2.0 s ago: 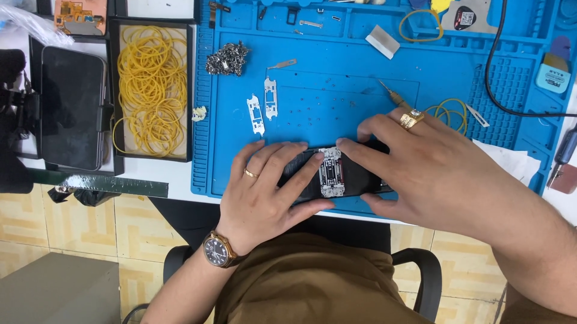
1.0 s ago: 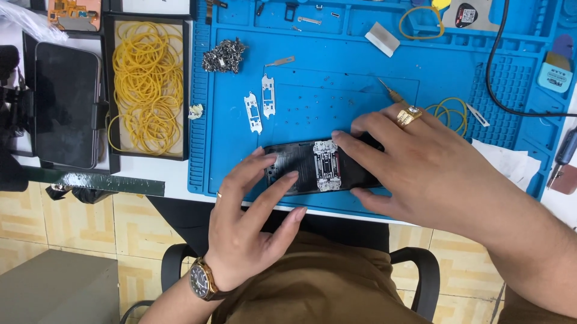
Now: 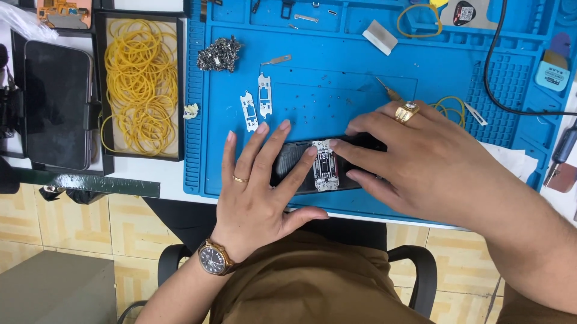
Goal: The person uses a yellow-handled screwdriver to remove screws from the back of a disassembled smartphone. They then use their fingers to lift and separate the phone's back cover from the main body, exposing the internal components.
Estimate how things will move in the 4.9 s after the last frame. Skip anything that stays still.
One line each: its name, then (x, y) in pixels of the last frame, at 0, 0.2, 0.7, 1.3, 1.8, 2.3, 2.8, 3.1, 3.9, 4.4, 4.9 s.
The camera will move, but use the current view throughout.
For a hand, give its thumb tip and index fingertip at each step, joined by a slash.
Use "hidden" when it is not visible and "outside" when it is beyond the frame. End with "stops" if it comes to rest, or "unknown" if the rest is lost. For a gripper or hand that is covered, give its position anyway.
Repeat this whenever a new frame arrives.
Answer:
yellow-handled screwdriver: (397, 97) (397, 97) (397, 97) (396, 114) (394, 80) (447, 76) (455, 65) (453, 82) (397, 86) (376, 112) (338, 141)
left hand: (329, 217)/(315, 151) (324, 250)/(320, 187) (327, 256)/(329, 186) (321, 255)/(316, 197) (318, 217)/(308, 178) (319, 206)/(310, 176) (319, 200)/(311, 170) (316, 199)/(307, 171) (315, 195)/(305, 166) (304, 172)/(294, 152) (303, 170)/(300, 163)
right hand: (351, 173)/(335, 144) (351, 169)/(336, 144) (566, 84)/(552, 79) (399, 111)/(424, 113) (406, 104)/(409, 68) (419, 115)/(428, 85) (438, 109)/(425, 76) (448, 109)/(432, 88) (382, 102)/(391, 90) (367, 123)/(374, 107) (338, 158)/(333, 149)

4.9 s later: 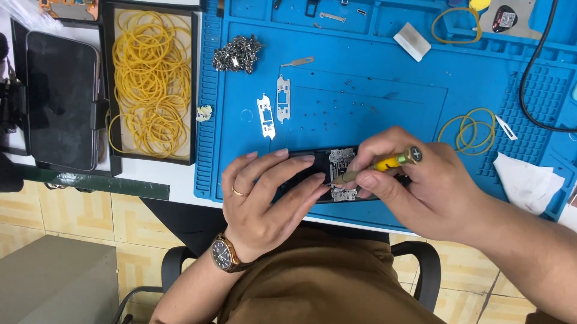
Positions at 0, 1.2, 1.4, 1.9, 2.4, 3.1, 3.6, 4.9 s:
yellow-handled screwdriver: (376, 168) (367, 185) (367, 186) (367, 188) (366, 193) (367, 195) (367, 196) (372, 198)
left hand: (324, 183)/(321, 177) (323, 187)/(320, 183) (323, 187)/(320, 183) (323, 187)/(318, 185) (322, 188)/(317, 185) (324, 189)/(318, 186) (324, 188)/(316, 188) (318, 187)/(314, 189)
right hand: (365, 177)/(359, 165) (360, 198)/(353, 178) (357, 199)/(352, 178) (358, 202)/(352, 181) (355, 209)/(350, 185) (354, 210)/(352, 187) (355, 211)/(351, 187) (357, 212)/(358, 190)

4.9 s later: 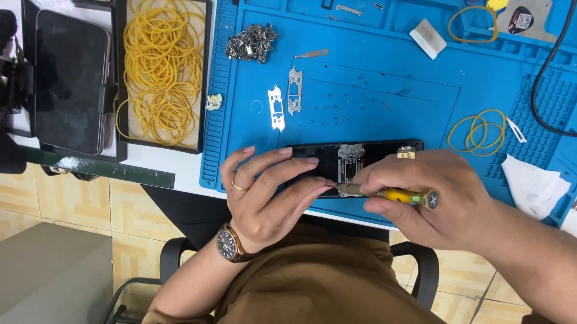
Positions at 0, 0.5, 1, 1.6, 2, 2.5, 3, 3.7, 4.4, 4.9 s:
yellow-handled screwdriver: (382, 193) (377, 196) (379, 197) (380, 199) (382, 200) (380, 198) (385, 193) (431, 153) hidden hidden
disassembled black phone with metal hinge: (351, 168) (349, 168) (350, 169) (351, 170) (351, 169) (351, 169) (352, 170) (351, 172) (348, 185) (341, 191)
left hand: (327, 181)/(323, 183) (324, 179)/(323, 180) (324, 179)/(323, 180) (330, 179)/(324, 178) (328, 181)/(321, 181) (327, 181)/(323, 180) (337, 204)/(324, 167) (347, 205)/(333, 156) (358, 234)/(355, 160) (348, 233)/(346, 167)
right hand: (366, 207)/(368, 185) (362, 212)/(362, 189) (365, 211)/(366, 190) (364, 214)/(367, 192) (368, 212)/(369, 192) (365, 211)/(364, 191) (371, 209)/(369, 186) (415, 159)/(414, 137) (386, 185)/(366, 154) (400, 171)/(390, 172)

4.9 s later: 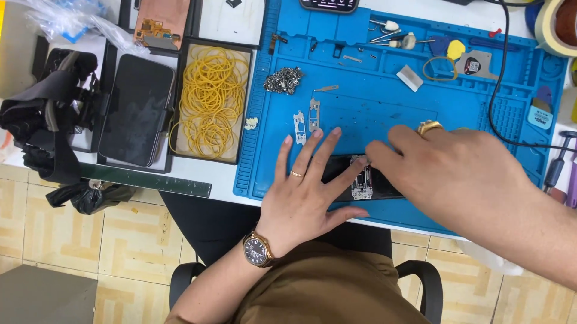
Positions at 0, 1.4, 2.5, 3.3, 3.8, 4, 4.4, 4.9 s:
yellow-handled screwdriver: hidden hidden (439, 136) (453, 134) (417, 125) (416, 129) (389, 172) (391, 174)
disassembled black phone with metal hinge: (362, 178) (360, 173) (368, 166) stops
left hand: (369, 214)/(365, 158) (366, 198)/(354, 158) (372, 192)/(362, 150) (372, 191)/(362, 150) (371, 190)/(361, 151) (367, 188)/(356, 154) (350, 172)/(347, 167) (350, 173)/(349, 170)
right hand: (405, 161)/(399, 160) (382, 163)/(420, 168) (416, 147)/(430, 125) (432, 141)/(440, 125) (398, 129)/(405, 116) (398, 135)/(404, 121) (376, 183)/(374, 167) (377, 186)/(376, 169)

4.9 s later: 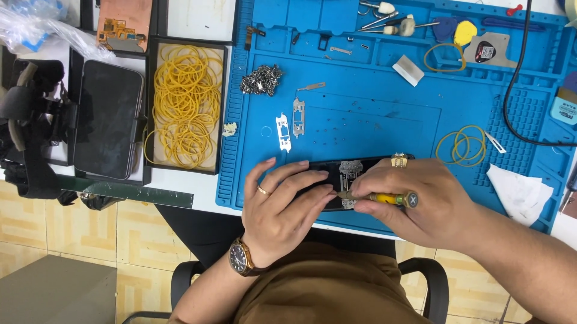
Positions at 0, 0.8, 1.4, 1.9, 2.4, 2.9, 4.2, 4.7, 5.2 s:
yellow-handled screwdriver: (374, 197) (370, 201) (371, 202) (376, 204) (378, 205) (375, 209) (369, 209) stops
right hand: (358, 211)/(357, 191) (352, 216)/(354, 193) (354, 216)/(355, 194) (357, 216)/(359, 196) (362, 216)/(363, 196) (357, 219)/(360, 201) (354, 222)/(356, 201) stops

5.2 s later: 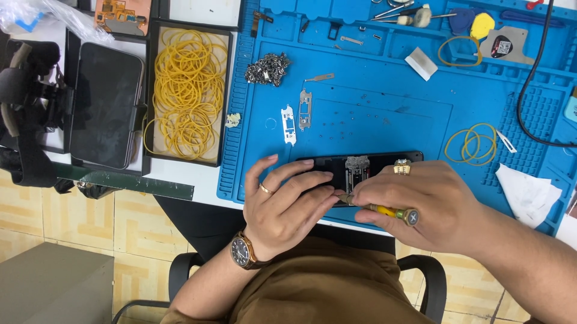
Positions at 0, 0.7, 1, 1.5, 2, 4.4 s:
yellow-handled screwdriver: (373, 208) (412, 184) (402, 171) (393, 181) hidden (434, 158)
disassembled black phone with metal hinge: (356, 179) (359, 181) (358, 179) (358, 181) (359, 182) (349, 200)
left hand: (339, 193)/(331, 192) (350, 197)/(333, 179) (350, 195)/(332, 173) (349, 198)/(333, 176) (349, 231)/(335, 179) unknown
right hand: (356, 222)/(360, 199) (393, 195)/(394, 174) (386, 178)/(387, 158) (370, 187)/(376, 167) (347, 186)/(392, 182) (415, 165)/(420, 148)

